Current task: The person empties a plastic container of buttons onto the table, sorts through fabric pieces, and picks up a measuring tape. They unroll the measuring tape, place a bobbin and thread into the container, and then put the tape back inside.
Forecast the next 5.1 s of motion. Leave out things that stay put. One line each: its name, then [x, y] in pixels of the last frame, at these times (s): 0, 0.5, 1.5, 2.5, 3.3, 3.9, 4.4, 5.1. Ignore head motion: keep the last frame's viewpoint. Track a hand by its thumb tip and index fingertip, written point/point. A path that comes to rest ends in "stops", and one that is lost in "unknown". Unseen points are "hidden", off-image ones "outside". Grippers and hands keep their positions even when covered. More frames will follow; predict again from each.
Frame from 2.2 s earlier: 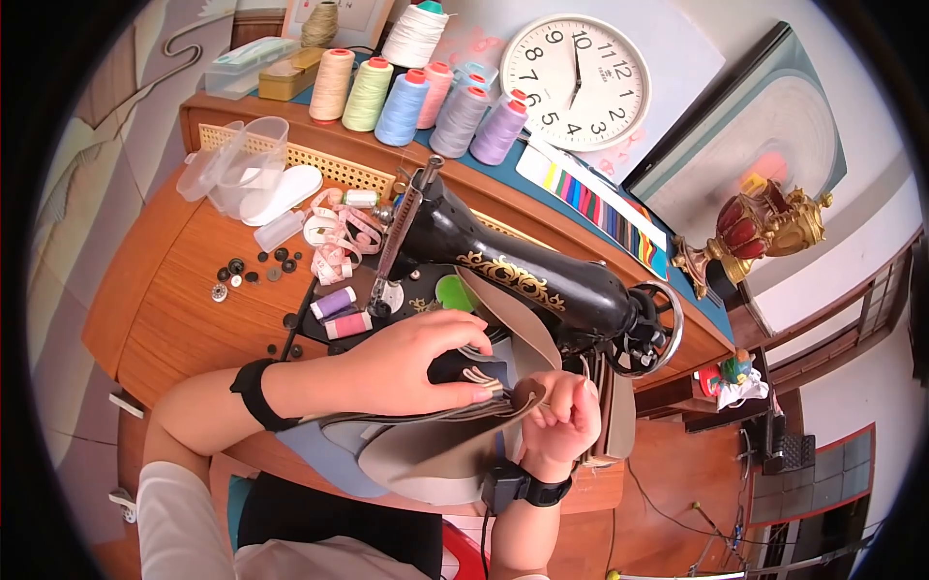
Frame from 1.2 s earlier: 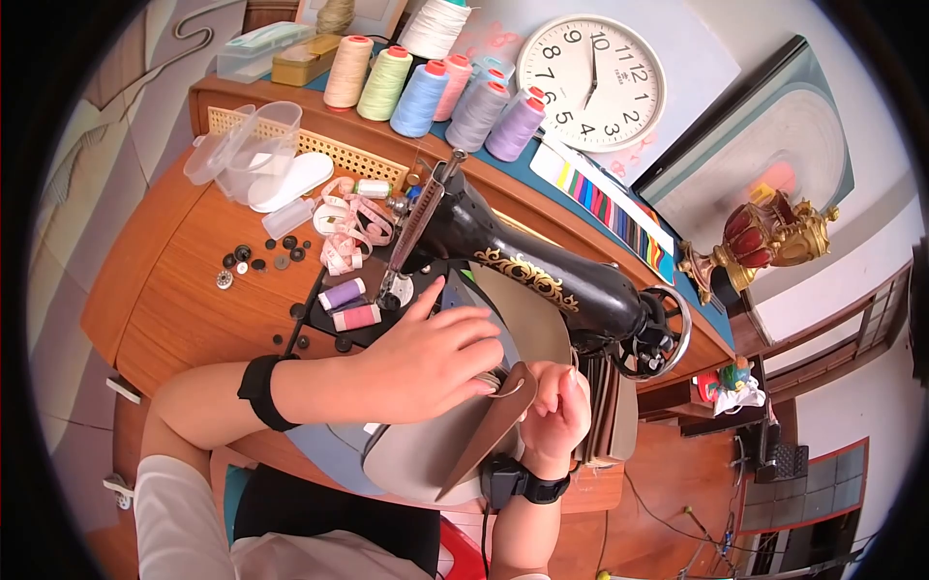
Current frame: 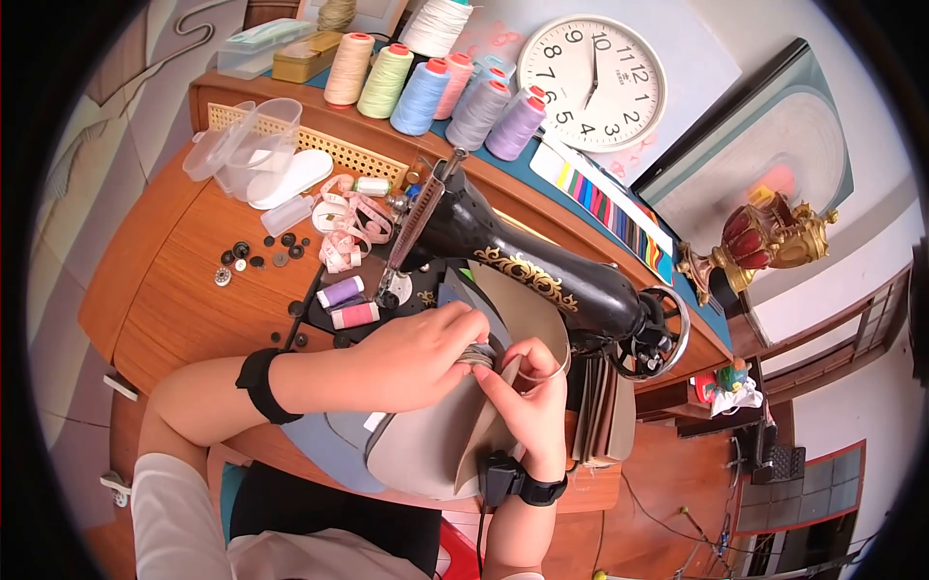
metal binder ring: [540, 368] [546, 378] [534, 369] [508, 358] [486, 370] [476, 367] [498, 384] [486, 371]
stack of beige and taupe fabric pieces: [447, 432] [450, 435] [442, 425] [426, 419] [419, 419] [414, 415] [409, 412] [427, 408]
left hand: [460, 369]/[475, 338] [465, 376]/[462, 343] [482, 409]/[469, 365] [474, 349]/[463, 342] [471, 348]/[443, 356] [465, 333]/[441, 348] [464, 333]/[447, 341] [448, 333]/[466, 326]
right hand: [475, 369]/[498, 360] [489, 381]/[500, 392] [515, 349]/[489, 334] [490, 367]/[482, 321] [469, 379]/[464, 388] [466, 385]/[467, 386] [530, 364]/[511, 390] [531, 345]/[514, 378]

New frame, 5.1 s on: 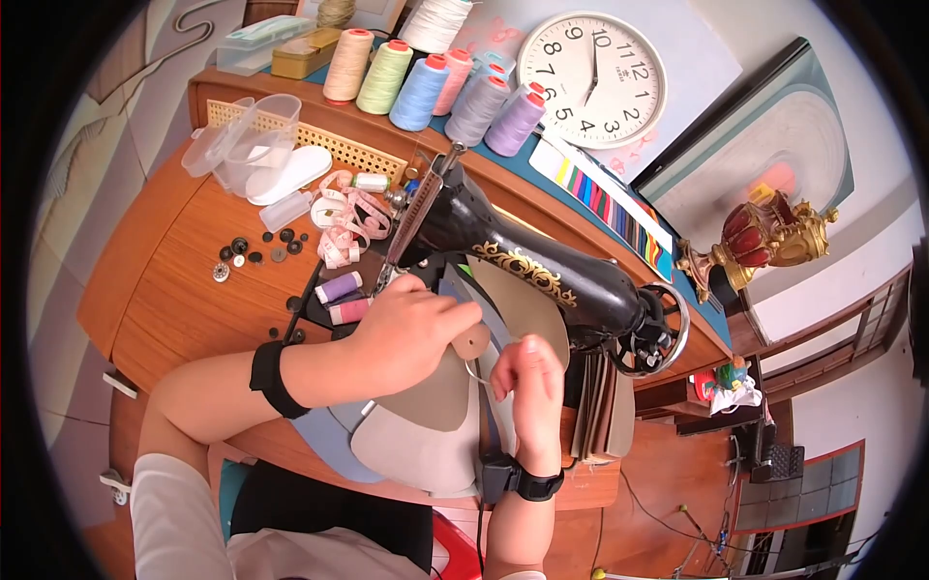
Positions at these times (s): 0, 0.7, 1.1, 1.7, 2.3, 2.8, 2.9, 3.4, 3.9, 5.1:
metal binder ring: [483, 365] [493, 366] [500, 362] [525, 377] [547, 391] [550, 403] stops
stack of beige and taupe fabric pieces: [424, 402] [428, 413] [425, 410] [426, 400] [421, 407] [438, 398] [445, 393] [443, 403] [445, 392] [357, 372]
left hand: [445, 326]/[464, 319] [457, 352]/[459, 351] [473, 359]/[468, 352] [448, 345]/[449, 324] [454, 381]/[451, 328] [466, 335]/[453, 329] [467, 348]/[458, 339] [459, 369]/[446, 357] [417, 408]/[424, 357] [396, 423]/[411, 340]
right hand: [528, 339]/[512, 372] [523, 338]/[506, 373] [542, 333]/[523, 361] [544, 377]/[544, 395] [545, 385]/[552, 391] [477, 440]/[496, 441] [462, 445]/[489, 442] [506, 418]/[510, 410] [482, 438]/[510, 430] [379, 462]/[398, 410]

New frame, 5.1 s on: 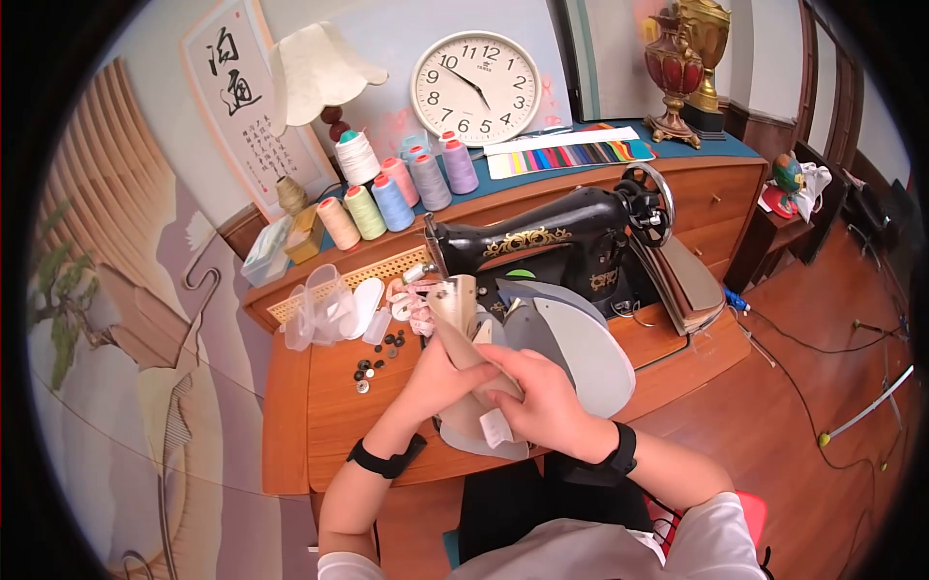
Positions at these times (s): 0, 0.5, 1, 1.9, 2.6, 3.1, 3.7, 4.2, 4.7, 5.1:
stack of beige and taupe fabric pieces: [472, 370] [323, 401] [339, 415] [365, 414] [370, 408] [363, 405] stops
left hand: [498, 370]/[481, 324] [305, 366]/[290, 348] [332, 377]/[309, 361] [350, 379]/[328, 367] [397, 390]/[371, 343] [529, 381]/[506, 314] stops
right hand: [500, 398]/[478, 350] [423, 427]/[423, 406] outside [540, 376]/[545, 367] [534, 370]/[559, 315] [552, 375]/[565, 328] [543, 372]/[539, 315] [545, 372]/[539, 311] [537, 374]/[544, 312] [535, 362]/[547, 313]

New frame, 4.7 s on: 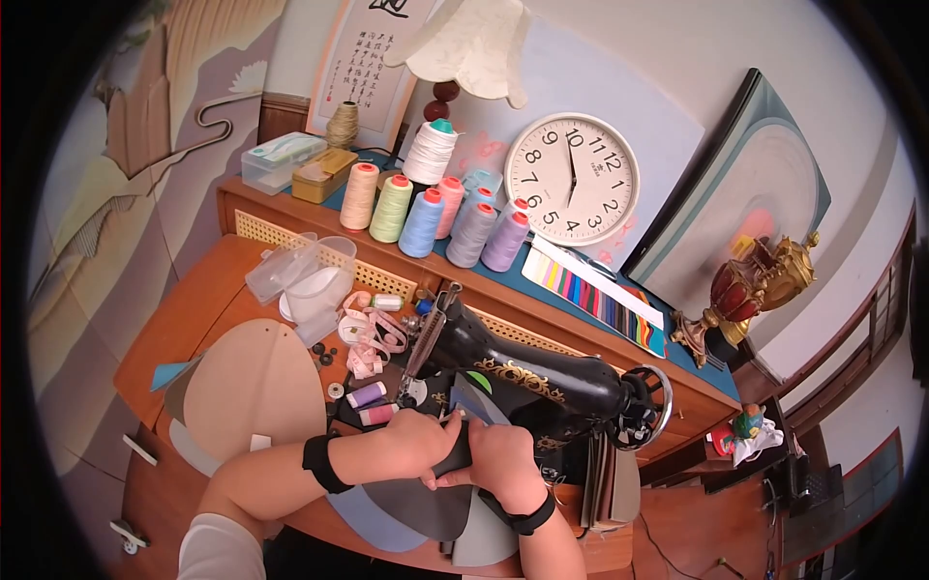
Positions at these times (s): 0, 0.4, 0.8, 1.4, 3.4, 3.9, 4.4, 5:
right hand: [439, 489]/[482, 437] [445, 479]/[485, 441] [469, 475]/[497, 450] [491, 470]/[504, 450] unknown

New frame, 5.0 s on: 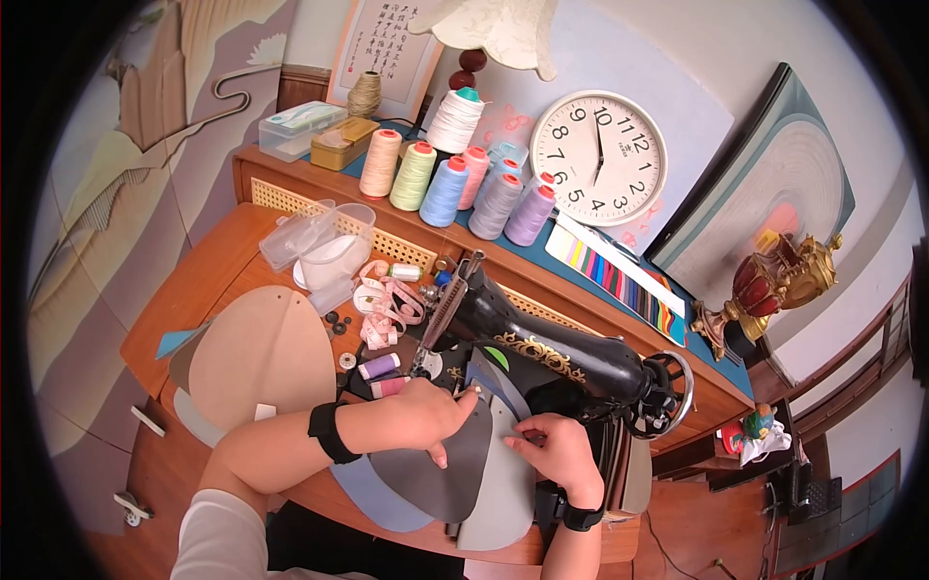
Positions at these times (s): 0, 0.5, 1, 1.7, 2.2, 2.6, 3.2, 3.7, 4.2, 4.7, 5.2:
stack of charcoal and light blue fabric pieces: [433, 468] [433, 468] [433, 468] [433, 468] [448, 471] [534, 414] [252, 343] [243, 317] stops
light gray fabric pieces: [502, 486] [502, 486] [502, 486] [502, 486] [502, 486] [502, 486] [502, 486] [502, 486] [491, 472] [292, 395] [264, 389]

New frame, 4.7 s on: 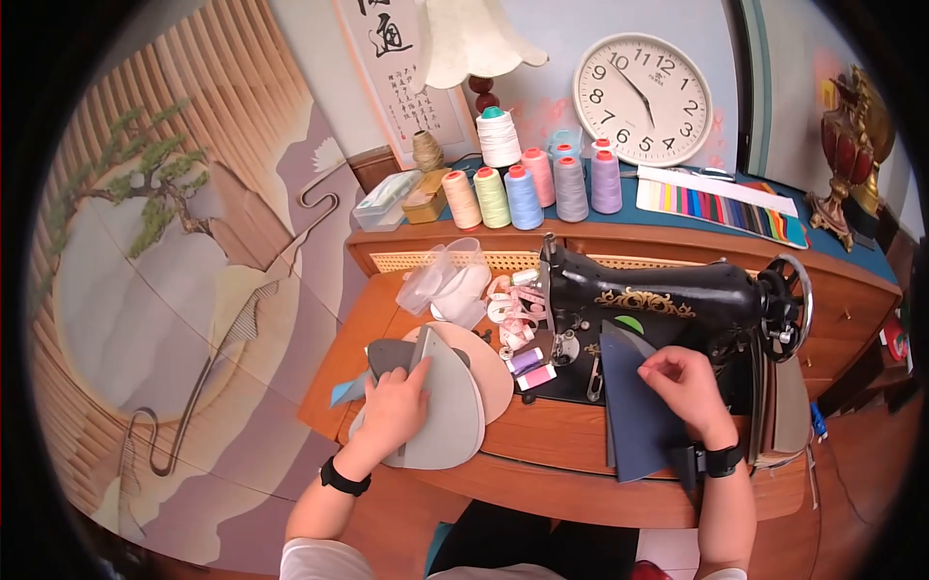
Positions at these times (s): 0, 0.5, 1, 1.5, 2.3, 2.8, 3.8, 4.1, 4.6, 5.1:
stack of beige and taupe fabric pieces: [476, 374] [476, 374] [476, 374] [471, 393] [456, 407] [437, 388] stops
light gray fabric pieces: [444, 403] [421, 406] [410, 406] [418, 412] [414, 418] [399, 410] stops
navy and blue-gray fabric pieces: [639, 409] [639, 409] [639, 409] [639, 409] [639, 409] [639, 409] [639, 409] [638, 418] [612, 425] [602, 410]
left hand: [425, 396]/[429, 359] [401, 395]/[417, 371] [395, 396]/[409, 369] [469, 411]/[470, 363] [462, 410]/[451, 365] [453, 411]/[445, 362] [581, 464]/[582, 403] [644, 415]/[633, 353] [600, 407]/[600, 367] [580, 395]/[574, 356]
right hand: [642, 378]/[647, 373] [640, 418]/[644, 377] [641, 428]/[643, 383] stops

